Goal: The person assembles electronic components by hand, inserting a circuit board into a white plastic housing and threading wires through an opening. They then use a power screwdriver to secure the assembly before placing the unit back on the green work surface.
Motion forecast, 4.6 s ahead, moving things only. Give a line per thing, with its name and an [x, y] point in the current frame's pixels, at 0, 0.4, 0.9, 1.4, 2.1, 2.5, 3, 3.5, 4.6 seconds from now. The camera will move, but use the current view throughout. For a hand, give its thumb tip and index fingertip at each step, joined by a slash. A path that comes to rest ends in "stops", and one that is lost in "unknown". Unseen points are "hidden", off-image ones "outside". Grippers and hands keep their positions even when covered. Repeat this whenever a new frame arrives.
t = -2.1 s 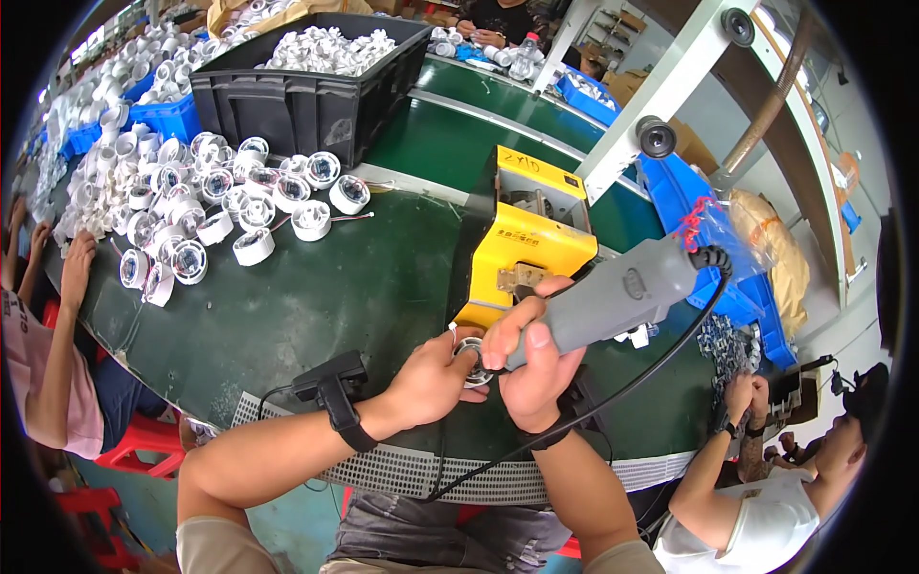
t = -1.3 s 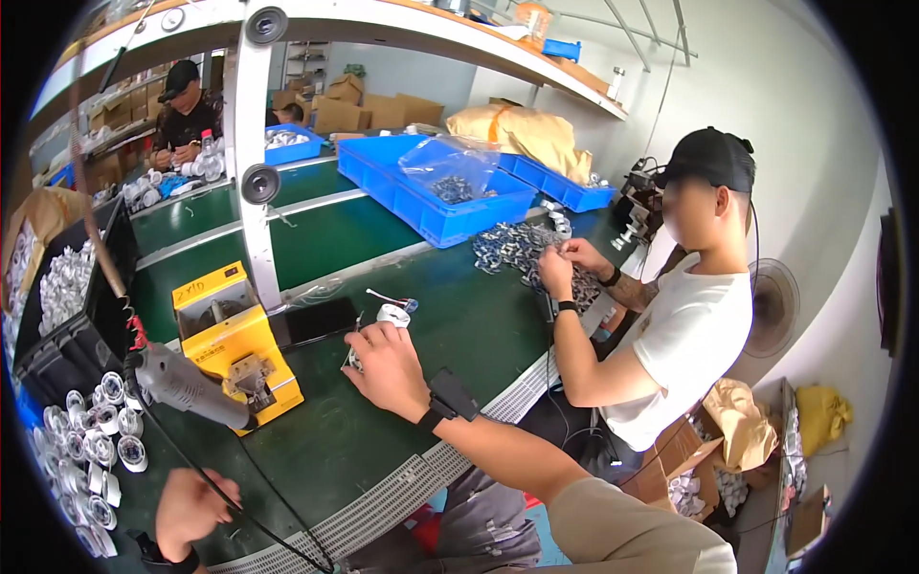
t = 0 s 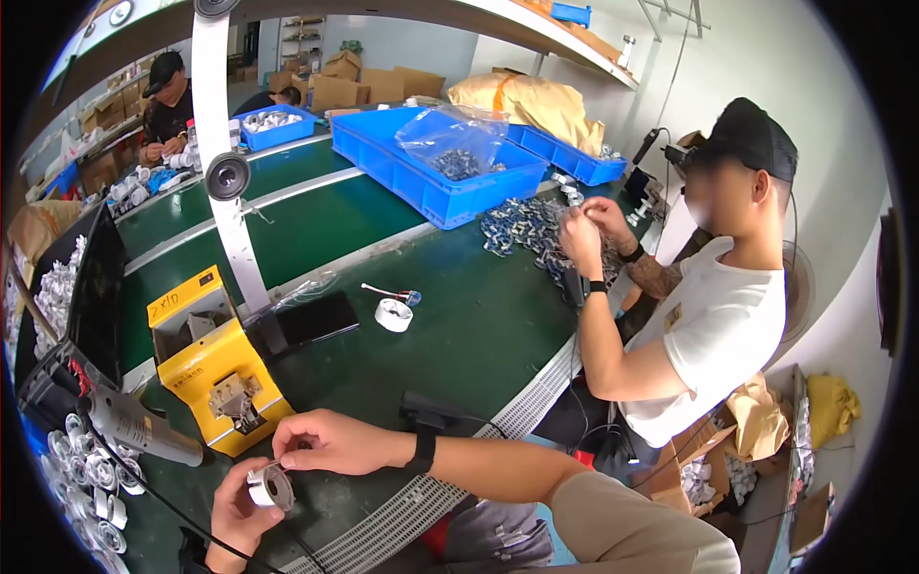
grey power screwdriver: [139, 426] [139, 426] [139, 426] [139, 426] [139, 426] [139, 426] [167, 361] [173, 349] [196, 423]
round white wired housing: [270, 486] [274, 462] [282, 466] [271, 468] [285, 463] [284, 474] [286, 460] stops
left hand: [285, 517]/[263, 458] [251, 443]/[285, 429] [268, 456]/[283, 433] [269, 473]/[270, 429] [302, 474]/[275, 418] [285, 463]/[284, 430] [288, 459]/[287, 434] [286, 456]/[286, 432] [285, 452]/[287, 432]
right hand: [284, 462]/[276, 458] [308, 463]/[315, 458] [300, 453]/[299, 440] [301, 464]/[282, 451] [302, 461]/[293, 438] [208, 439]/[193, 375] [225, 314]/[236, 269] [221, 325]/[230, 296] [234, 425]/[233, 384]

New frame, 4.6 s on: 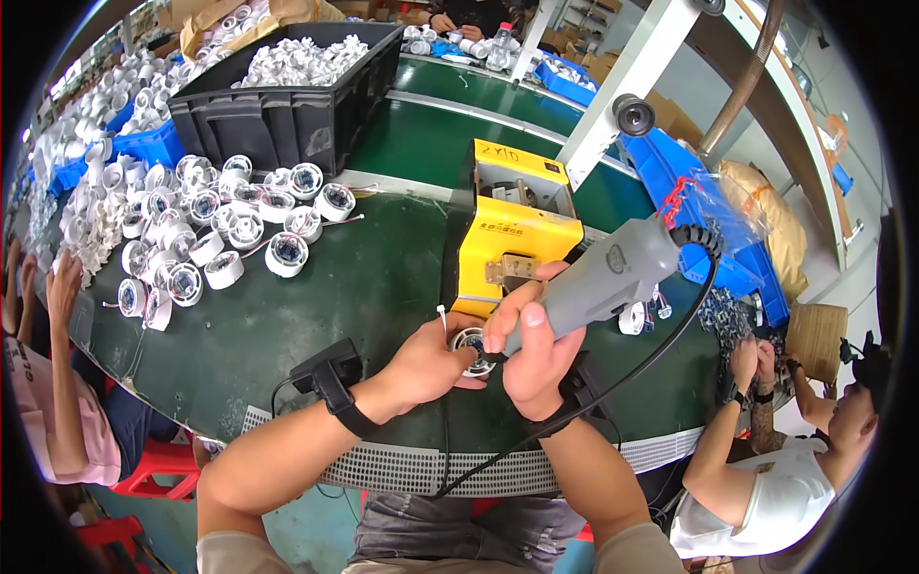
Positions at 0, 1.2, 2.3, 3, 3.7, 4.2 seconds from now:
grey power screwdriver: [596, 287] [459, 227] [459, 227] [459, 227] [459, 227] [528, 219]
round white wired housing: hidden [503, 386] [488, 380] [495, 382] [497, 376] [470, 373]
left hand: [480, 349]/[487, 333] [509, 428]/[523, 356] [490, 375]/[511, 355] [496, 386]/[515, 337] [509, 392]/[518, 336] [483, 368]/[490, 344]
right hand: [528, 303]/[535, 267] [511, 409]/[520, 385] [506, 392]/[505, 399] [512, 390]/[513, 373] [507, 378]/[516, 352] [472, 292]/[541, 219]

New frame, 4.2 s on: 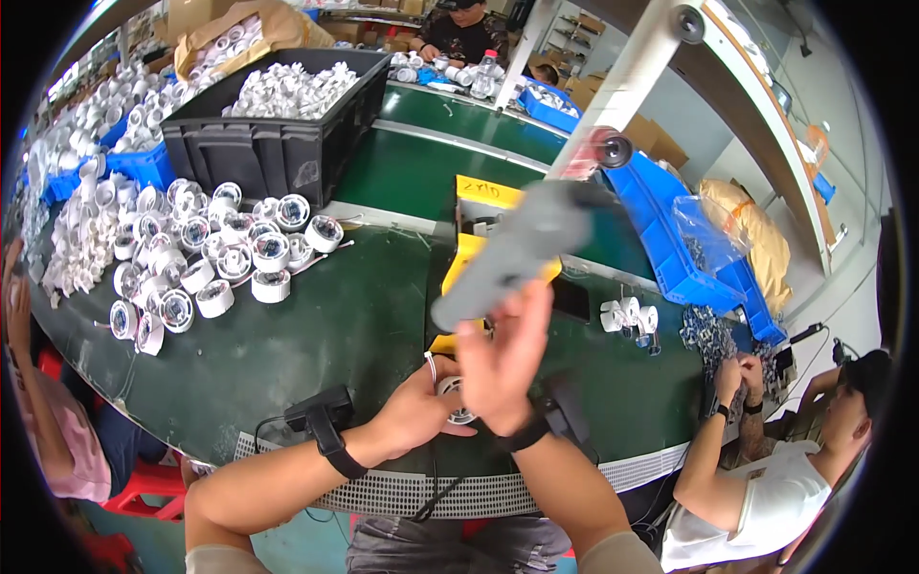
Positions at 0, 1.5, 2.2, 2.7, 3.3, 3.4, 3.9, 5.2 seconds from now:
grey power screwdriver: [510, 255] [609, 310] [582, 323] [447, 261] stops
round white wired housing: [457, 399] [460, 390] [460, 387] [358, 335] hidden hidden hidden hidden
round white wired housing: [612, 316] [612, 316] [612, 316] [612, 316] [582, 352] [577, 357] [509, 403] [509, 403]
round white wired housing: [648, 319] [648, 319] [648, 319] [648, 319] [648, 319] [648, 319] [644, 318] [461, 399]
round white wired housing: hidden hidden hidden [661, 316] [661, 316] [661, 316] [660, 314] [597, 377]
left hand: [469, 394]/[476, 371] [463, 384]/[472, 368] [464, 376]/[474, 364] [354, 333]/[369, 314] [354, 378]/[334, 380] [364, 400]/[349, 398] [480, 438]/[488, 416] [474, 437]/[482, 377]
right hand: [458, 323]/[523, 253] [567, 307]/[562, 280] [526, 338]/[521, 310] [540, 347]/[544, 300] [577, 370]/[587, 354] [572, 379]/[581, 361] [642, 315]/[666, 304] [507, 403]/[490, 396]

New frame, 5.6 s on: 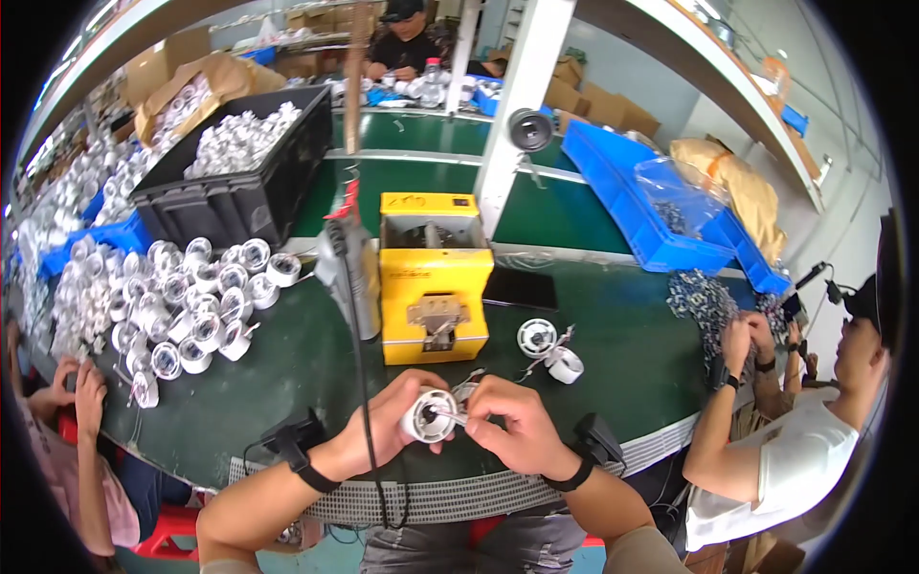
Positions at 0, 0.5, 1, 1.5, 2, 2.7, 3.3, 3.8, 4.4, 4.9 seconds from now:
grey power screwdriver: [349, 278] [349, 278] [349, 278] [349, 278] [349, 278] [519, 261] [504, 295] [462, 326] [455, 333] [347, 282]
round white wired housing: [431, 416] [439, 419] [432, 399] [439, 408] [425, 391] [430, 391] [433, 389] [432, 393] [432, 390] [279, 298]
left hand: [410, 379]/[447, 386] [422, 383]/[457, 381] [411, 384]/[437, 354] [424, 403]/[449, 360] [424, 388]/[434, 365] [423, 386]/[430, 374] [422, 384]/[430, 372] [421, 385]/[430, 375] [419, 384]/[431, 377] [278, 323]/[242, 282]
right hand: [469, 427]/[477, 425] [454, 420]/[461, 415] [463, 429]/[464, 405] [453, 415]/[453, 400] [416, 356]/[438, 300] [511, 249]/[515, 218] [496, 290]/[494, 262] [456, 337]/[459, 296] [454, 344]/[451, 306] [452, 381]/[480, 299]

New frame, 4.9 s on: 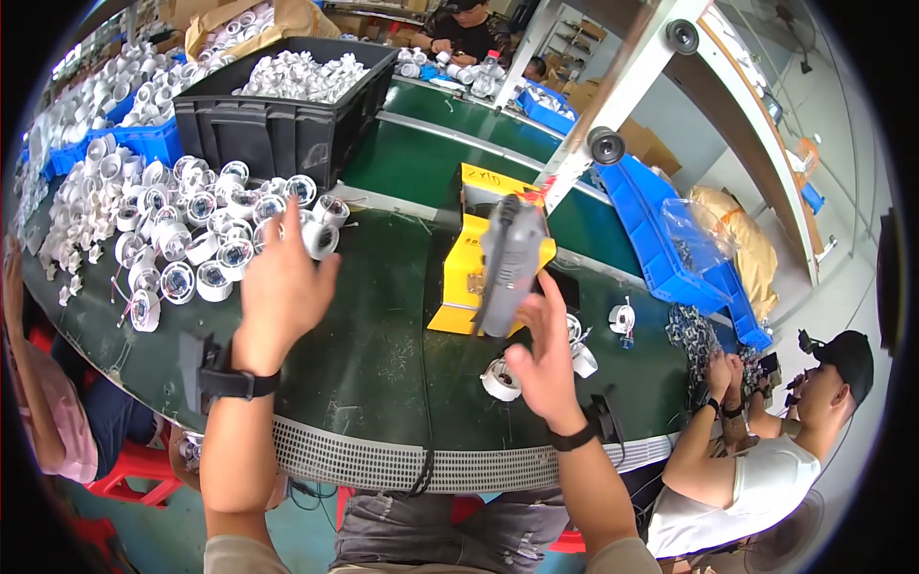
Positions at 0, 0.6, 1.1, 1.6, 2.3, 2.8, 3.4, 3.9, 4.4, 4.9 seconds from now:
grey power screwdriver: [508, 265] [508, 265] [508, 265] [508, 265] [508, 265] [508, 265] [508, 265] [508, 265] [627, 260] [606, 244]
round white wired housing: [501, 380] [495, 385] [473, 387] [474, 386] [480, 372] [489, 379] [491, 393] [475, 392] [471, 388] [468, 384]
left hand: [325, 263]/[296, 211] [476, 431]/[495, 361] [464, 413]/[494, 359] [476, 372]/[497, 364] [468, 358]/[492, 346] [474, 386]/[498, 342] [485, 406]/[499, 349] [480, 397]/[495, 369] [479, 393]/[491, 375] [473, 383]/[481, 366]
right hand: [506, 350]/[539, 280] [465, 410]/[488, 362] [509, 376]/[494, 372] [504, 391]/[500, 401] [503, 387]/[512, 366] [502, 386]/[501, 368] [483, 396]/[494, 370] [490, 339]/[517, 299] [596, 252]/[610, 218] [580, 240]/[584, 219]

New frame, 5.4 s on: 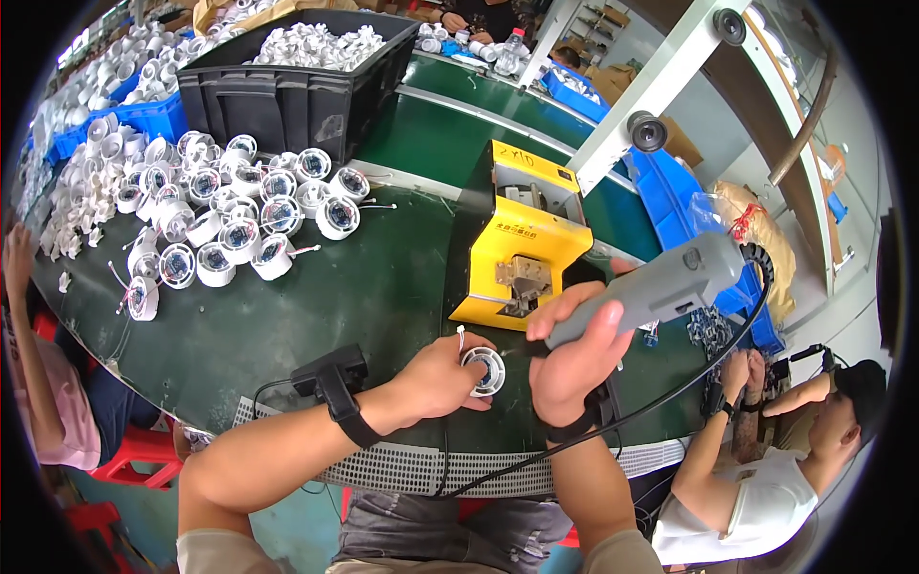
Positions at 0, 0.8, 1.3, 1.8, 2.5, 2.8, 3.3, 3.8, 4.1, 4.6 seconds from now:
grey power screwdriver: [646, 293] [619, 318] [613, 321] [541, 233] stops
round white wired housing: [482, 372] [480, 371] [455, 351] [374, 248] stops
round white wired housing: [604, 327] [604, 327] [604, 327] [557, 329] [475, 389] [477, 384] [494, 390] [493, 390] [493, 365] [513, 388]
left hand: [486, 367]/[495, 356] [485, 363]/[493, 358] [430, 342]/[433, 320] [391, 340]/[378, 345] [472, 414]/[491, 366] [473, 394]/[487, 355] [494, 353]/[512, 371] [487, 368]/[500, 359] [465, 339]/[484, 331] [509, 384]/[532, 353]
right hand: [621, 296]/[612, 259] [575, 337]/[570, 287] [595, 368]/[576, 291] [559, 337]/[571, 316] [508, 384]/[485, 374] [507, 395]/[492, 392] [523, 410]/[535, 410] [511, 398]/[523, 388] [521, 393]/[525, 377] [532, 395]/[530, 381]

